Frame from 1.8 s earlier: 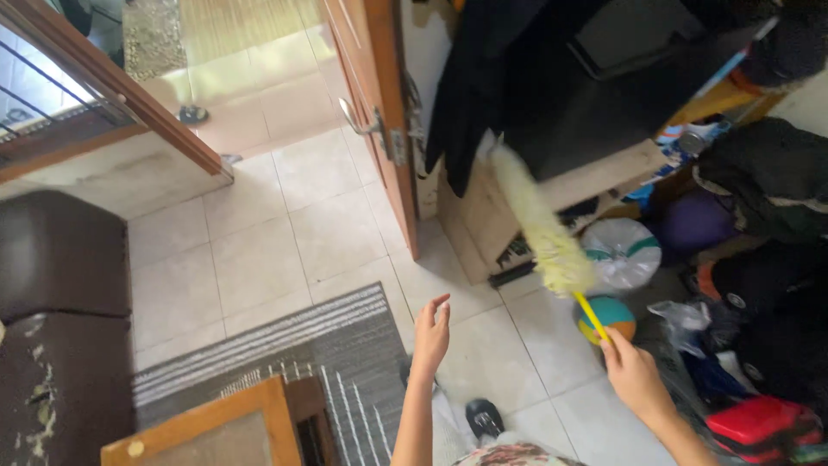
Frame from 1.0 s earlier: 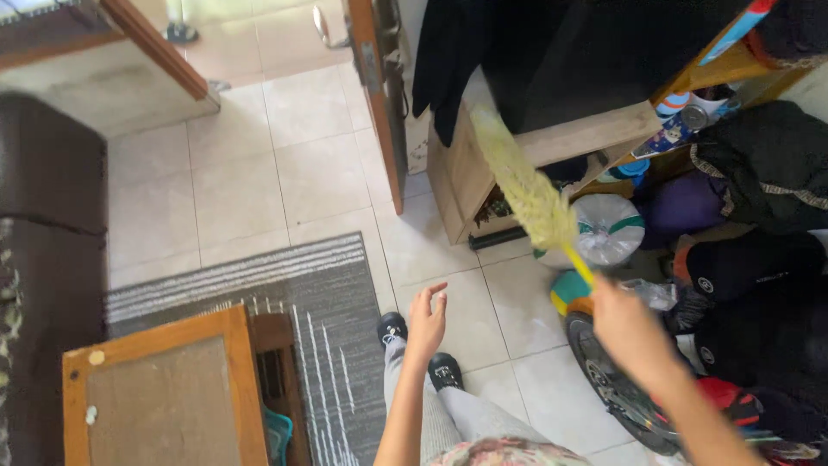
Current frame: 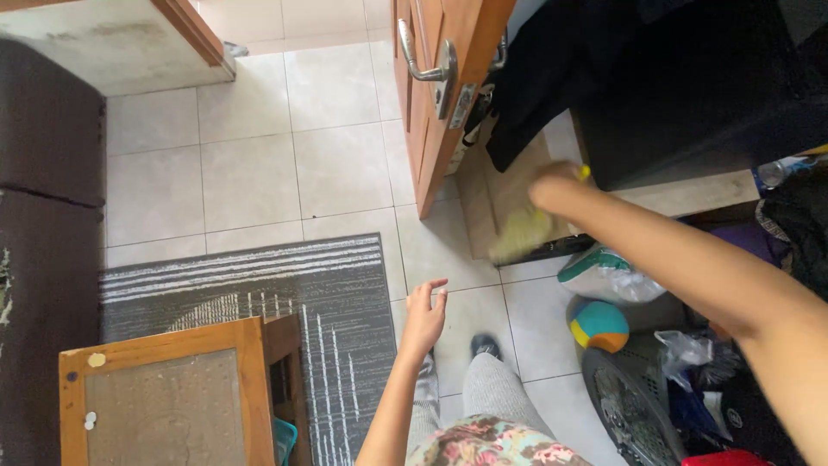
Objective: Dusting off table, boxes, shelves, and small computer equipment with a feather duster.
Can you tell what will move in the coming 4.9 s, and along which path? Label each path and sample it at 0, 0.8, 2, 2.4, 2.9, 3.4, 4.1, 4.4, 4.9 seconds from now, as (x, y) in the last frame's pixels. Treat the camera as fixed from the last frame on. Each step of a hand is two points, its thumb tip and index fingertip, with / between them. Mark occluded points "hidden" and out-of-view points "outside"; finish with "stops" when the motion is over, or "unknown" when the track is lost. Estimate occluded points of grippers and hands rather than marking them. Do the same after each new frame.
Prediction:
yellow feather duster: (528, 228) (482, 178) (520, 244) (513, 183) (527, 187) (540, 184) (540, 226) (601, 340) (628, 276)
left hand: (444, 292)/(444, 282) (485, 273)/(481, 264) (501, 250)/(495, 241) (506, 242)/(503, 233) (506, 244)/(502, 233) (500, 240)/(496, 231) (486, 241)/(488, 234) (553, 196)/(560, 161) (716, 94)/(756, 55)
right hand: (544, 174)/(542, 169) (517, 192)/(510, 181) (542, 197)/(540, 189) (552, 202)/(550, 201) (571, 211)/(572, 207) (635, 231)/(622, 226) (597, 298)/(590, 290) (698, 440)/(686, 422) (568, 351)/(562, 344)

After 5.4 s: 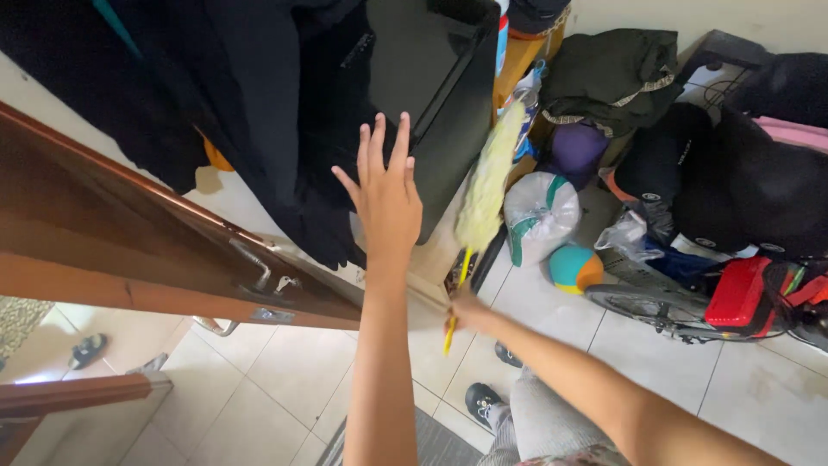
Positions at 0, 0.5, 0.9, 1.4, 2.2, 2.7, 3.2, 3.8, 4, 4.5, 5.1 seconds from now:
yellow feather duster: (477, 220) (486, 239) (463, 265) (479, 243) (490, 288) (533, 281) (502, 247) (498, 245) (478, 315) (483, 295) (473, 315)
left hand: (409, 159)/(405, 118) (411, 164)/(409, 122) (410, 166)/(410, 125) (410, 166)/(408, 126) (474, 284)/(490, 250) (472, 260)/(477, 234) (471, 263)/(476, 237) (474, 260)/(479, 234) stops
right hand: (451, 292)/(446, 302) (472, 333)/(471, 337) (448, 344)/(448, 346) (467, 329)/(465, 332) (483, 346)/(480, 352) (539, 346)/(532, 355) (489, 291)/(482, 288) (488, 288)/(481, 288) (493, 330)/(486, 333) (487, 330)/(478, 330) (471, 355)/(465, 355)

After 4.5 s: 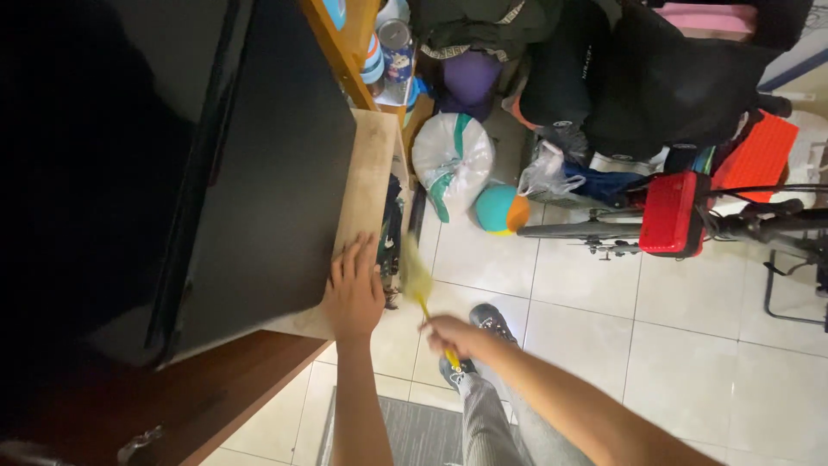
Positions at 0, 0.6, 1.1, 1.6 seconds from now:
yellow feather duster: (417, 282) (413, 305) (414, 270) (420, 228)
right hand: (429, 319)/(420, 322) (421, 349)/(415, 351) (416, 319)/(408, 320) (423, 281)/(414, 285)

